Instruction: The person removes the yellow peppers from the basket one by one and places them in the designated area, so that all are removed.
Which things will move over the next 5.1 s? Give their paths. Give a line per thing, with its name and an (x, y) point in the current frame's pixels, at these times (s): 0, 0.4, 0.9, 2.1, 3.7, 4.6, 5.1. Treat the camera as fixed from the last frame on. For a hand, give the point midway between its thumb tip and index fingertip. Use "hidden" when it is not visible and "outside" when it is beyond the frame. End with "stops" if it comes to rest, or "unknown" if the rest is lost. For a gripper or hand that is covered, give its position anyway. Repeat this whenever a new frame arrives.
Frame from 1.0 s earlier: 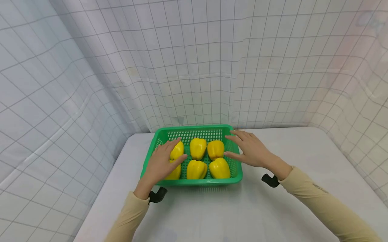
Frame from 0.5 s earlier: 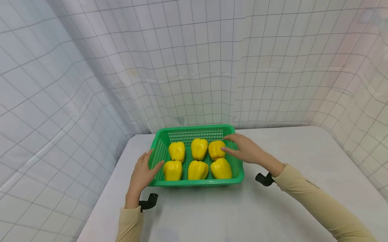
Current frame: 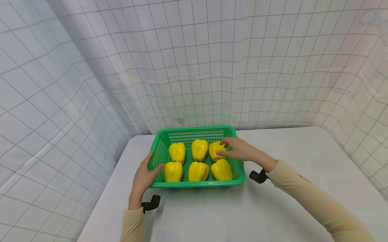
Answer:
right hand: (212, 149) (209, 155) (210, 162) (209, 165) (207, 163) (207, 160) (207, 159)

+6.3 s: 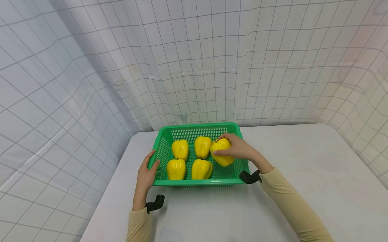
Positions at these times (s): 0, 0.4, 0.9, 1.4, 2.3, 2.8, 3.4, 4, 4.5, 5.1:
yellow bell pepper: (222, 153) (225, 147) (233, 141) (240, 138) (254, 136) (257, 138) (258, 142) (260, 145) stops
right hand: (210, 147) (216, 139) (223, 134) (232, 130) (247, 127) (250, 130) (252, 134) (253, 138) stops

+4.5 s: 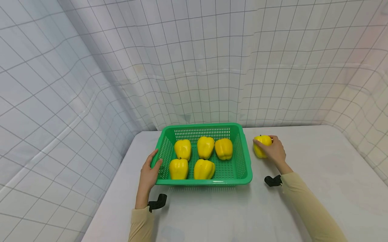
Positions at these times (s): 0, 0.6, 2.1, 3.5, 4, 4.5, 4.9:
right hand: (257, 139) (257, 138) (258, 134) (234, 126) (219, 135) (215, 138) (214, 139)

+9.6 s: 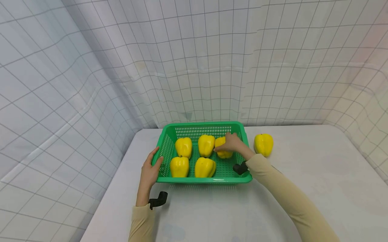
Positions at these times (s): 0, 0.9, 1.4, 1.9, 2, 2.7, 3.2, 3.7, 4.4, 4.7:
yellow bell pepper: (224, 147) (223, 142) (224, 137) (229, 133) (230, 133) (245, 133) (257, 136) (270, 137) (283, 138) (285, 139)
right hand: (215, 141) (215, 137) (217, 132) (221, 129) (222, 129) (235, 129) (248, 131) (262, 131) (276, 132) (278, 133)

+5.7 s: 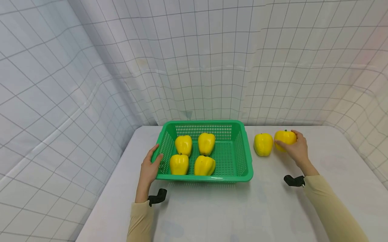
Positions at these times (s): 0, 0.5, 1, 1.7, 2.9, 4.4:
right hand: (279, 135) (278, 138) (278, 139) (277, 139) (284, 133) (232, 134)

